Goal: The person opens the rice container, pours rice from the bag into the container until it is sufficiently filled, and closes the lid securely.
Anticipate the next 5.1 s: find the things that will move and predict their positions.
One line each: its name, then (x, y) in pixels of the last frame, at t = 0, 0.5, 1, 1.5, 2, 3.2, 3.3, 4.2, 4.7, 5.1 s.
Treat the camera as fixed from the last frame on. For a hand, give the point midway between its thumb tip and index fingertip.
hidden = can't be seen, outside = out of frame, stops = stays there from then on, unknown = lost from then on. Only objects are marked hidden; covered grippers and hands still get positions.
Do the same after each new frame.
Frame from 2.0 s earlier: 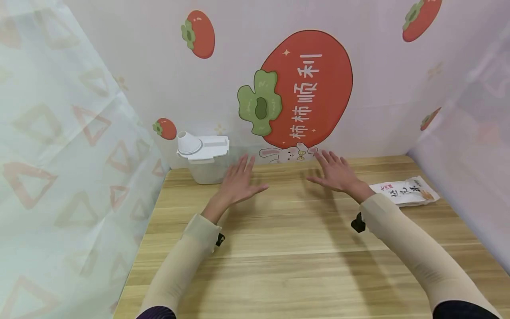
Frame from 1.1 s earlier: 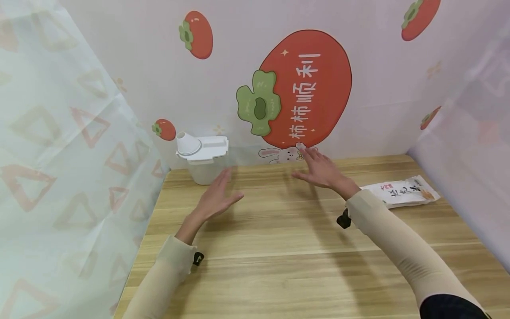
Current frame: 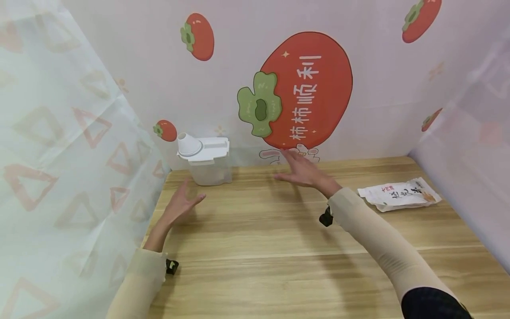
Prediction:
white plastic rice container with spout lid: (207, 158) (207, 158) (207, 158) (207, 158) (207, 158) (207, 158) (207, 158) (207, 158) (212, 158) (219, 160)
left hand: (194, 185) (184, 177) (179, 168) (179, 165) (180, 161) (186, 152) (186, 152) (188, 152) (192, 152) (201, 153)
right hand: (278, 162) (263, 166) (256, 163) (245, 163) (234, 159) (218, 149) (217, 148) (219, 147) (223, 148) (231, 150)

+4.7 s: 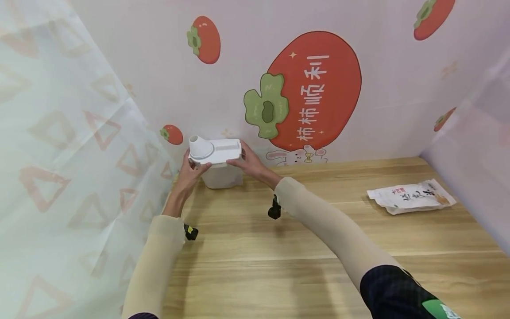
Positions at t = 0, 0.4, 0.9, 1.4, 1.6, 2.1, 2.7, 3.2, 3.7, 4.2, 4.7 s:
white plastic rice container with spout lid: (218, 159) (226, 162) (239, 163) (257, 168) (263, 172) (273, 176) (278, 182) stops
left hand: (199, 154) (208, 155) (221, 157) (239, 163) (245, 165) (254, 172) (259, 177) (260, 182) (260, 182) (259, 177) (261, 176)
right hand: (229, 150) (238, 152) (253, 152) (273, 159) (280, 162) (293, 167) (299, 173) (300, 176) (301, 176) (307, 175) (308, 177)

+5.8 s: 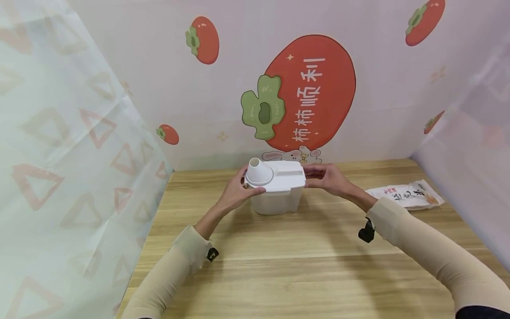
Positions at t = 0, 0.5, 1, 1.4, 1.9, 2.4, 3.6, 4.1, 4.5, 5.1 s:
left hand: (259, 177) (259, 177) (259, 177) (259, 177) (256, 176) (258, 178) (256, 164) (256, 167) (264, 171) (264, 167)
right hand: (302, 178) (302, 178) (308, 177) (311, 174) (303, 172) (294, 177) (293, 183) (301, 174) (298, 173) (293, 180)

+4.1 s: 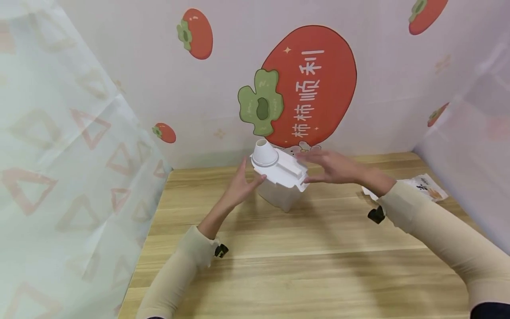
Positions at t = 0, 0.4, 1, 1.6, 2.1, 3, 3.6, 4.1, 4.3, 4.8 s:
right hand: (301, 171) (298, 171) (293, 178) (282, 183) (282, 191) (290, 175) (291, 169) stops

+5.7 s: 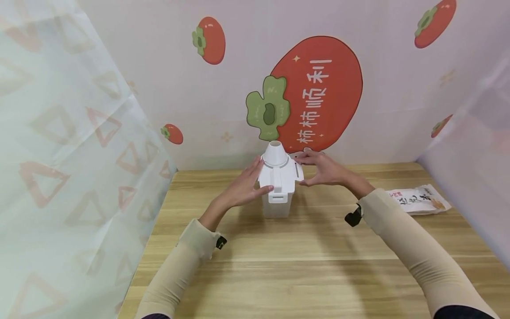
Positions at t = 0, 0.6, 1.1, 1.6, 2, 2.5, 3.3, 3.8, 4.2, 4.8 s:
left hand: (268, 173) (268, 173) (266, 169) (274, 171) (276, 176) (275, 176) (261, 173) stops
right hand: (297, 172) (298, 172) (296, 168) (288, 155) (279, 153) (278, 154) (291, 161) (297, 165) (299, 161) (297, 166)

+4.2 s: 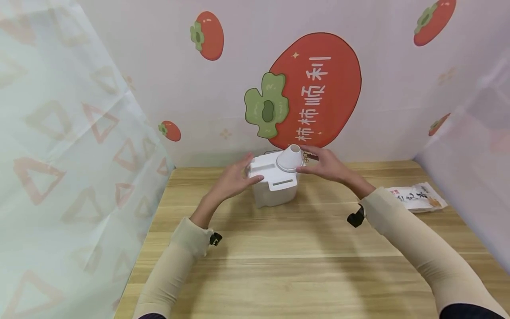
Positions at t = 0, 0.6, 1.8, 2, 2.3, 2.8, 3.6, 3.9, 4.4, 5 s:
left hand: (258, 166) (259, 167) (262, 167) (265, 169) stops
right hand: (297, 159) (296, 164) (301, 170) (302, 172) (303, 172) (303, 171) (303, 171) stops

